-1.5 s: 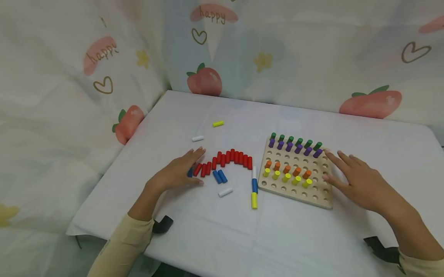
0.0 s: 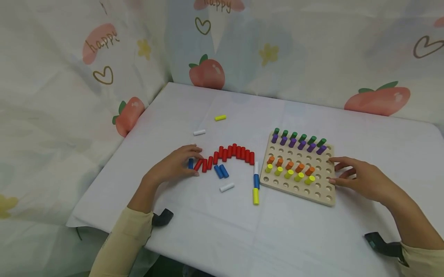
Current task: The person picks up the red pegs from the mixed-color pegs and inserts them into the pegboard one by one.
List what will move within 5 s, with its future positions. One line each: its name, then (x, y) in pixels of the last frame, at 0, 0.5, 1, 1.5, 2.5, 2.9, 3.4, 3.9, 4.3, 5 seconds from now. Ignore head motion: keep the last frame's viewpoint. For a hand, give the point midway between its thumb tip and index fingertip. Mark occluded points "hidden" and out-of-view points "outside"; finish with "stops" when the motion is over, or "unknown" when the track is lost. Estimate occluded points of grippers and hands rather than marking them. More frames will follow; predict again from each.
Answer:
red peg: (198, 165) (199, 155) (207, 151) (226, 145) (255, 138) (268, 140) (276, 141) stops
left hand: (210, 167) (210, 158) (219, 152) (238, 145) (265, 139) (278, 142) (285, 142) stops

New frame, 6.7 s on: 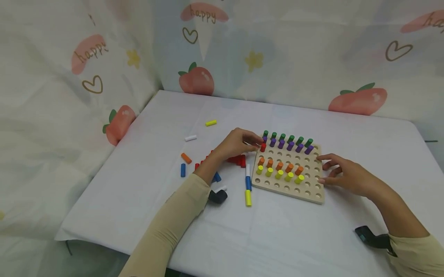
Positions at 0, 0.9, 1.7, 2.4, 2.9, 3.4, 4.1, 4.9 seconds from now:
red peg: (221, 152) (221, 152) (221, 152) (221, 152) (206, 154) (206, 152) (207, 153) (217, 143)
left hand: (268, 145) (257, 150) (227, 148) (217, 153) (217, 155) (216, 152) (216, 155) (226, 145)

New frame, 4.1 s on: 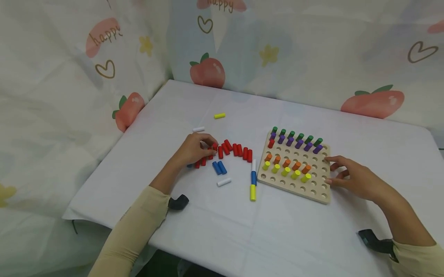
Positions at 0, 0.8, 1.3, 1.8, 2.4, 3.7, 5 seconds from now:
red peg: (215, 146) (226, 137) (246, 133) (262, 133) (277, 134) (287, 136) (284, 144)
left hand: (224, 149) (236, 139) (256, 136) (270, 135) (285, 136) (296, 139) (293, 146)

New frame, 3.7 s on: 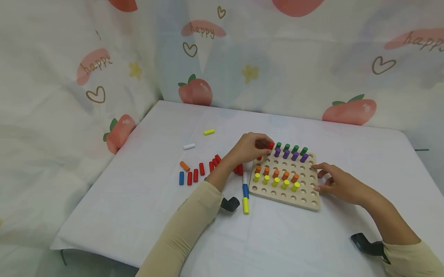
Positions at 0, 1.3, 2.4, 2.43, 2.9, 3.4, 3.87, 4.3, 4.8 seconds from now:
red peg: (271, 145) (269, 153) (269, 154) stops
left hand: (280, 148) (278, 155) (278, 156) (278, 156) (278, 157) (278, 156) (275, 154) (267, 149) (250, 153)

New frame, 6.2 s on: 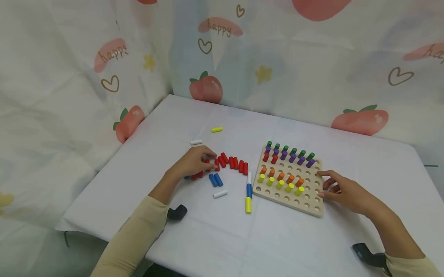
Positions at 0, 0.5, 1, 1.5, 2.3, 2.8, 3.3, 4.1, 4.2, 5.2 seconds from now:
red peg: (217, 165) (217, 165) (216, 165) (217, 165) (221, 160) (229, 154) (239, 149) (263, 146) (264, 146) (282, 149)
left hand: (225, 161) (225, 165) (225, 165) (226, 168) (230, 163) (238, 157) (248, 152) (272, 149) (273, 149) (291, 152)

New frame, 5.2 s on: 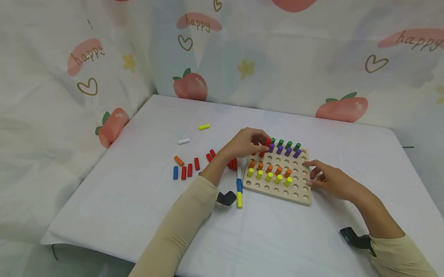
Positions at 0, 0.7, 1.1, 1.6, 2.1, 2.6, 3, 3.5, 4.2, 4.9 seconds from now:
red peg: (268, 142) (272, 148) (272, 150) (271, 152) stops
left hand: (277, 145) (281, 150) (282, 152) (281, 153) (281, 153) (280, 153) (280, 154) (273, 153) (256, 149) (233, 149)

